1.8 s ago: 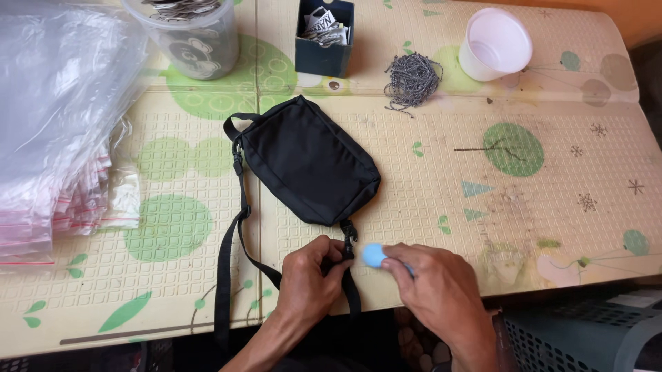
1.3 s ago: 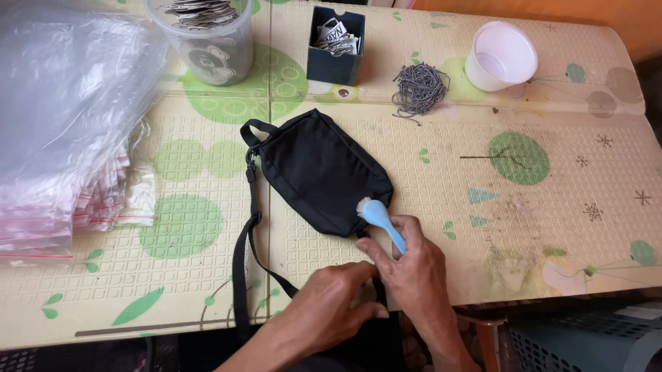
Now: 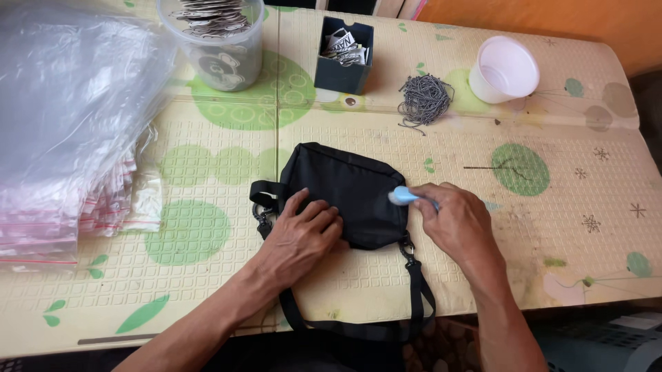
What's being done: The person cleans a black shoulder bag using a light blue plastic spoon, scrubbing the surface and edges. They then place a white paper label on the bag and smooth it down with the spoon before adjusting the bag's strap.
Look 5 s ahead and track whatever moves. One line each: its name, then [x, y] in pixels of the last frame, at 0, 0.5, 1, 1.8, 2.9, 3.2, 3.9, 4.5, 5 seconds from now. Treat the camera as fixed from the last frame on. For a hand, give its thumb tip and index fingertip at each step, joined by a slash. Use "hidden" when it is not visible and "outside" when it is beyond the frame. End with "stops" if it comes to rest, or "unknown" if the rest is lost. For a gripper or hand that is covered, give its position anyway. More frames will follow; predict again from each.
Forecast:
black shoulder bag with white label: [343, 196] [339, 201] [335, 199] [335, 196] [339, 203] [341, 214] [339, 212] [346, 206] [337, 205]
light blue spoon-shaped brush: [416, 198] [307, 168] [362, 163] [338, 251] [428, 270] [417, 261] [326, 156] [454, 216] [432, 179]
left hand: [343, 233]/[340, 220] [323, 251]/[315, 207] [311, 245]/[293, 190] [303, 245]/[285, 193] [305, 242]/[287, 199] [298, 246]/[287, 202] [319, 245]/[290, 202] [361, 257]/[336, 209] [408, 171]/[394, 182]
right hand: [417, 203]/[411, 196] [314, 178]/[301, 170] [361, 171]/[354, 154] [340, 251]/[321, 247] [430, 270]/[405, 265] [414, 268]/[390, 258] [326, 155]/[316, 148] [451, 221]/[440, 198] [437, 181]/[431, 166]

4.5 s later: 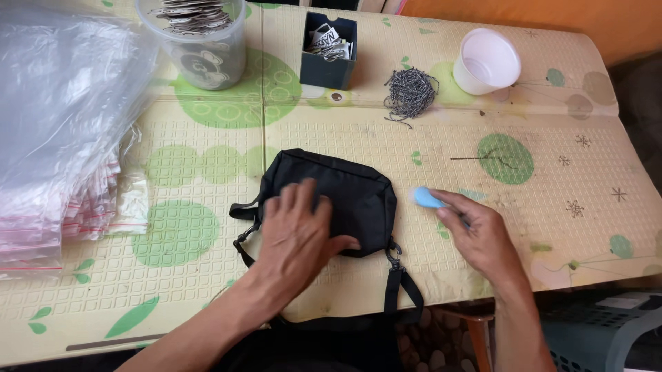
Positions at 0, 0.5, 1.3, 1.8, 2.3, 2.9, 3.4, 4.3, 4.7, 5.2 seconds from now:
black shoulder bag with white label: [333, 200] [325, 199] [323, 203] [325, 201] [323, 202] [323, 202] [331, 204] [309, 199] stops
light blue spoon-shaped brush: [440, 205] [418, 170] [423, 204] [402, 175] [420, 243] [389, 250] [439, 290] [418, 186] [384, 290] [382, 254]
left hand: [350, 250]/[323, 203] [394, 163]/[380, 174] [375, 182]/[367, 170] [374, 183]/[368, 171] [376, 185]/[374, 172] [373, 184]/[384, 177] [397, 204]/[398, 174] [284, 230]/[253, 162] [284, 245]/[257, 177] [269, 238]/[254, 172]
right hand: [437, 209]/[425, 187] [422, 172]/[417, 157] [426, 204]/[410, 198] [402, 176]/[387, 167] [422, 239]/[402, 233] [393, 263]/[385, 238] [445, 301]/[433, 267] [421, 194]/[414, 192] [387, 295]/[394, 292] [375, 277]/[377, 248]

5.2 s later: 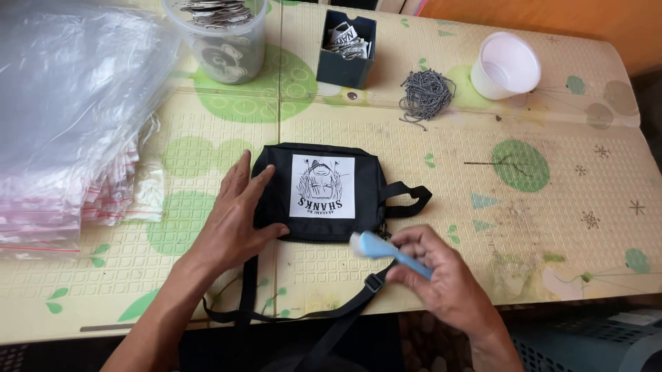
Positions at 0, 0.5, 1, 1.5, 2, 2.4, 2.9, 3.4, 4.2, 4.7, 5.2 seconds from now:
light blue spoon-shaped brush: [395, 254] [427, 219] [386, 211] [394, 222] [424, 189] [397, 215] [419, 212] [396, 224] [424, 177] [471, 206] [487, 223]
left hand: [282, 232]/[270, 166] [381, 187]/[369, 191] [355, 191]/[365, 180] [345, 186]/[362, 174] [352, 189]/[365, 187] [363, 201]/[354, 178] [362, 196]/[353, 169] [361, 189]/[350, 164] [383, 202]/[367, 184] [386, 216]/[388, 210] [384, 215]/[385, 211]
right hand: [387, 276]/[389, 248] [424, 229]/[426, 208] [387, 221]/[377, 216] [402, 229]/[389, 222] [432, 198]/[427, 182] [404, 223]/[394, 207] [420, 216]/[412, 208] [399, 233]/[384, 224] [414, 187]/[418, 195] [438, 224]/[465, 196] [483, 239]/[481, 223]

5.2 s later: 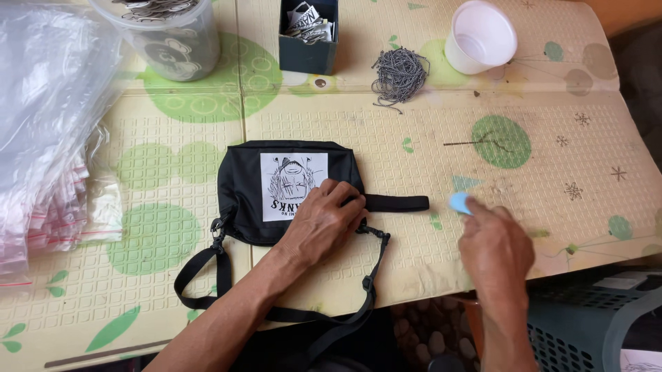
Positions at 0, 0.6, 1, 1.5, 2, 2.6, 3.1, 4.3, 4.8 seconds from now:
black shoulder bag with white label: [291, 191] [291, 191] [290, 193] [289, 199] [285, 202] [280, 204] [276, 206] [279, 205] [284, 207]
light blue spoon-shaped brush: [469, 209] [366, 161] [365, 163] [258, 155] [238, 164] [227, 158] [235, 221] [269, 245] [293, 160]
left hand: [361, 211]/[361, 206] [333, 234]/[302, 196] [331, 237]/[301, 196] [330, 238]/[300, 195] [261, 239]/[223, 216] [257, 237]/[214, 217] [208, 223]/[206, 211] [203, 215]/[215, 203] [226, 221]/[225, 205]
right hand: [465, 226]/[462, 209] [368, 167]/[357, 158] [365, 163]/[355, 154] [257, 150]/[244, 146] [238, 161]/[225, 159] [229, 153]/[214, 148] [231, 218]/[220, 216] [269, 238]/[257, 244] [292, 163]/[280, 152]

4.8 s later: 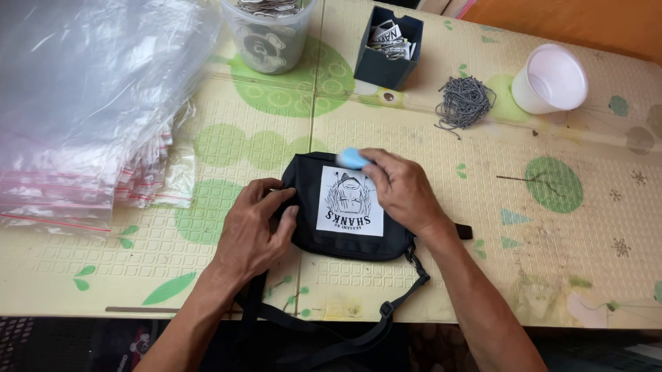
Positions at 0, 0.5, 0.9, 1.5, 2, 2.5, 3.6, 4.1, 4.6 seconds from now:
black shoulder bag with white label: [348, 206] [349, 206] [350, 205] [350, 205] [351, 205] [353, 206] [357, 205] [356, 203] [362, 210]
light blue spoon-shaped brush: [366, 163] [369, 269] [383, 256] [403, 249] [352, 248] [431, 273] [449, 282] [356, 252] [389, 266]
left hand: [294, 208]/[293, 194] [311, 225]/[291, 193] [313, 225]/[293, 192] [313, 224]/[292, 190] [304, 214]/[294, 189] [325, 251]/[325, 229] [322, 216]/[317, 219] [321, 214]/[315, 218] [299, 188]/[319, 192]
right hand: [365, 166]/[354, 154] [367, 261]/[351, 262] [378, 252]/[360, 250] [404, 242]/[385, 239] [356, 258]/[344, 237] [427, 287]/[429, 255] [440, 290]/[443, 265] [353, 266]/[352, 239] [381, 280]/[384, 250]

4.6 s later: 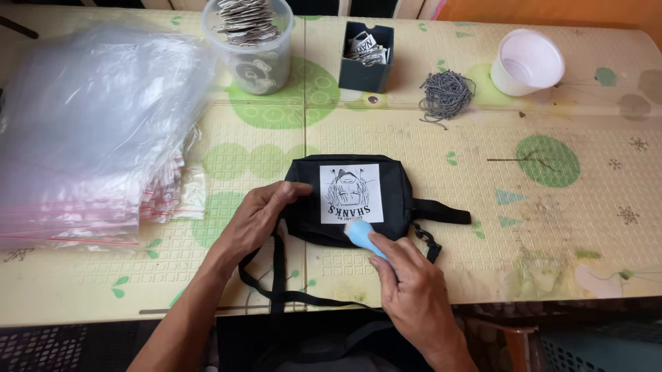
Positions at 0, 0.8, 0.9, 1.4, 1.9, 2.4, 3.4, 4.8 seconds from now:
black shoulder bag with white label: [349, 199] [342, 199] [343, 198] [340, 196] [346, 196] [346, 184] stops
light blue spoon-shaped brush: [373, 244] [337, 233] [305, 231] [369, 249] [470, 202] [473, 210] stops
left hand: [288, 185]/[311, 189] [267, 229]/[279, 211] [268, 226]/[277, 209] [266, 223]/[274, 200] [298, 232]/[307, 211] [312, 216]/[308, 207] [329, 202]/[330, 202] [305, 144]/[324, 169]
right hand: [372, 261]/[371, 233] [340, 248]/[337, 221] [306, 245]/[302, 222] [366, 261]/[363, 236] [463, 219]/[466, 204] [420, 209]/[427, 210] [389, 216]/[394, 210] [295, 219]/[305, 221]

